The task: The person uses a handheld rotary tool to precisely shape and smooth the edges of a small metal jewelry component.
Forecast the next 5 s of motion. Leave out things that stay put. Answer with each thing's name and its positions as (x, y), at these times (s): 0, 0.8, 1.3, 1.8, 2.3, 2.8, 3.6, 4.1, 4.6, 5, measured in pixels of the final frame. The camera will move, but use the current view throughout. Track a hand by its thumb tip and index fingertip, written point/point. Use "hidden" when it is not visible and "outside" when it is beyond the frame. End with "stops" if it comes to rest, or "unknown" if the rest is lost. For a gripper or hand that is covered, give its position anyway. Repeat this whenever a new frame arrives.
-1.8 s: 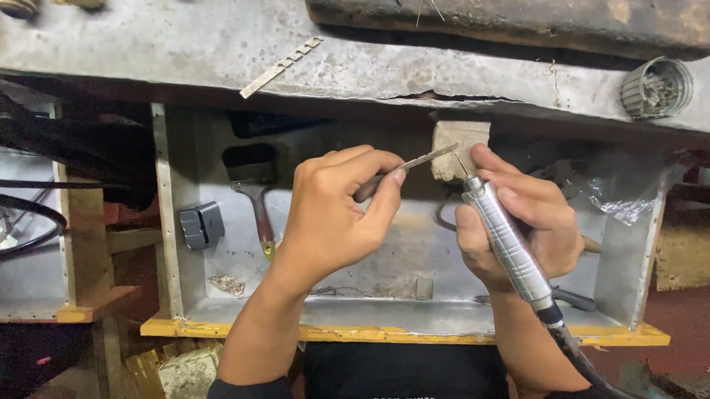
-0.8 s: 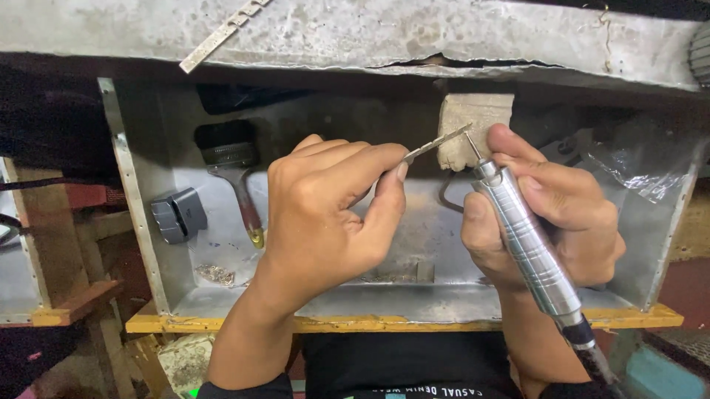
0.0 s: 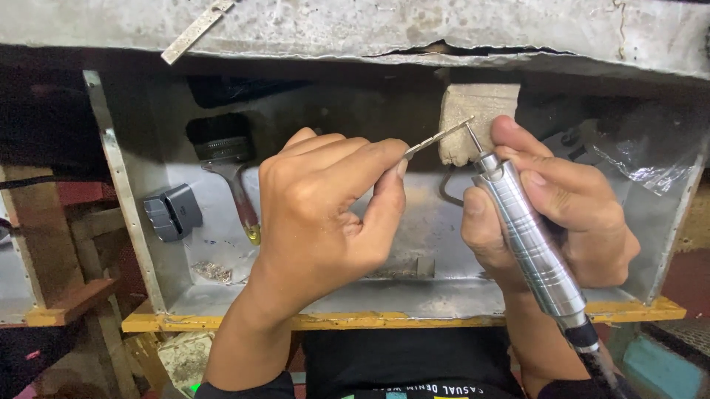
thin notched metal strip: (419, 147) (418, 147) (424, 146) (426, 145) (426, 145) (426, 144) (428, 144) (435, 142) stops
left hand: (391, 164)/(401, 171) (386, 162)/(396, 176) (397, 161)/(406, 174) (400, 159)/(409, 173) (396, 159)/(406, 176) (398, 161)/(404, 178) (396, 162)/(407, 169) (409, 158)/(418, 168) stops

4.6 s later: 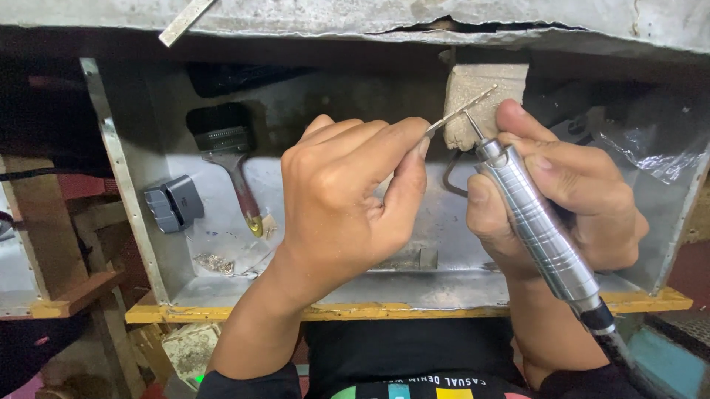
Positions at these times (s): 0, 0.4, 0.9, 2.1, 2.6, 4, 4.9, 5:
thin notched metal strip: (439, 123) (440, 124) (440, 123) (441, 124) (448, 119) stops
left hand: (411, 141)/(420, 155) (413, 143)/(419, 157) (413, 141)/(420, 155) (410, 145)/(421, 155) (425, 138)/(433, 145) (427, 133)/(430, 150) (424, 139)/(439, 133) (424, 139)/(437, 137)

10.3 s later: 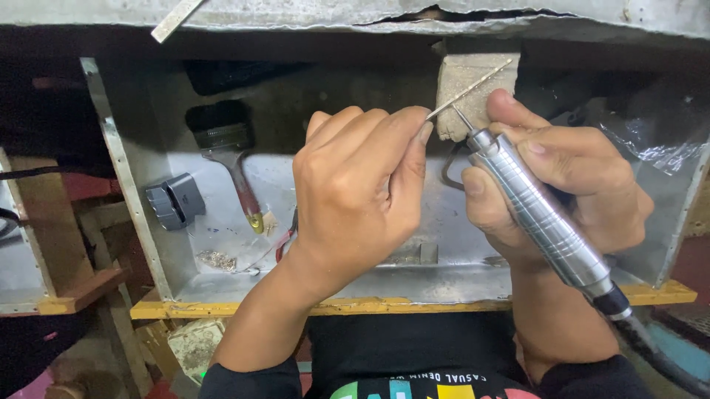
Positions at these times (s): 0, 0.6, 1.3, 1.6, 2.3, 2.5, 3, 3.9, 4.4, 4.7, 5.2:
silver rotary tool handpiece: (539, 211) (546, 221) (529, 223) (531, 218) (531, 212) (533, 211) (535, 211) (533, 212) (538, 215) (533, 212) (534, 211)
thin notched metal strip: (448, 104) (435, 111) (430, 116) (438, 115) (446, 110) stops
left hand: (414, 127)/(424, 131) (414, 124)/(412, 105) (417, 130)/(413, 142) (413, 129)/(413, 143) (416, 131)/(421, 142) (415, 131)/(421, 142) (414, 133)/(421, 140) (413, 132)/(420, 142) (418, 137)/(411, 140) (416, 138)/(414, 152) (416, 137)/(414, 154)
right hand: (467, 175)/(528, 158) (482, 196)/(540, 166) (464, 191)/(523, 164) (464, 186)/(525, 162) (462, 185)/(526, 162) (463, 181)/(527, 161) (466, 185)/(528, 159) (461, 173)/(523, 158) (470, 177)/(534, 158) (463, 174)/(526, 158) (464, 172)/(525, 156)

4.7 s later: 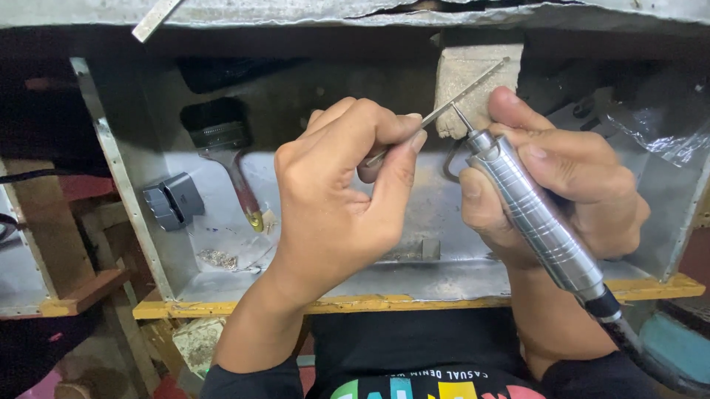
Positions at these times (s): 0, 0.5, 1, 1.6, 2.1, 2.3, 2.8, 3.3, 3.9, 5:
silver rotary tool handpiece: (536, 213) (537, 211) (536, 213) (540, 212) (550, 215) (542, 214) stops
left hand: (413, 137)/(411, 152) (412, 136)/(411, 154) (415, 137)/(410, 156) (412, 137)/(407, 155) (396, 133)/(408, 134) (385, 144)/(401, 141) (385, 141)/(399, 151) (387, 141)/(397, 155) (383, 147)/(397, 158) (383, 151)/(397, 161)
right hand: (463, 173)/(529, 156) (463, 170)/(528, 154) (465, 175)/(529, 158) (466, 173)/(537, 156) (482, 180)/(545, 154) (473, 182)/(538, 157) (467, 170)/(532, 149) (467, 168)/(531, 147) (463, 163)/(531, 149) (467, 177)/(536, 152)

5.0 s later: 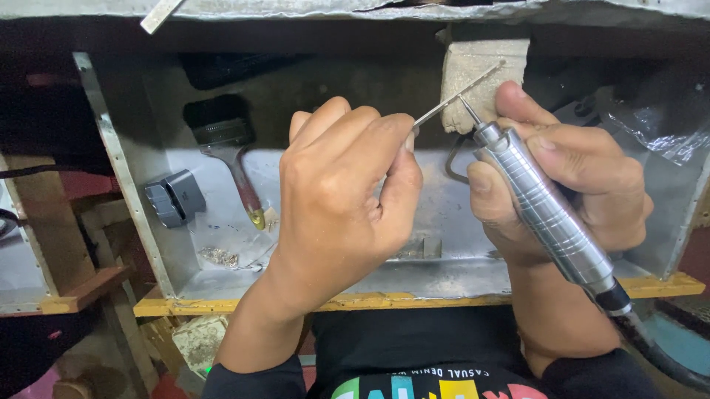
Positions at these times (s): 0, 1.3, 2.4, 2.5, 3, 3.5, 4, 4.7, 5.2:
thin notched metal strip: (437, 109) (414, 119) (420, 115) (420, 115) (421, 116) (420, 115) (420, 115) (407, 122) (406, 123)
left hand: (389, 146)/(404, 157) (376, 146)/(374, 168) (377, 153)/(382, 161) (377, 153)/(385, 160) (377, 153)/(385, 161) (380, 151)/(385, 159) (378, 153)/(384, 161) (369, 156)/(373, 164) (367, 155)/(372, 166)
right hand: (473, 173)/(542, 148) (475, 172)/(543, 146) (466, 164)/(534, 146) (464, 163)/(532, 146) (461, 163)/(533, 146) (472, 165)/(541, 144) stops

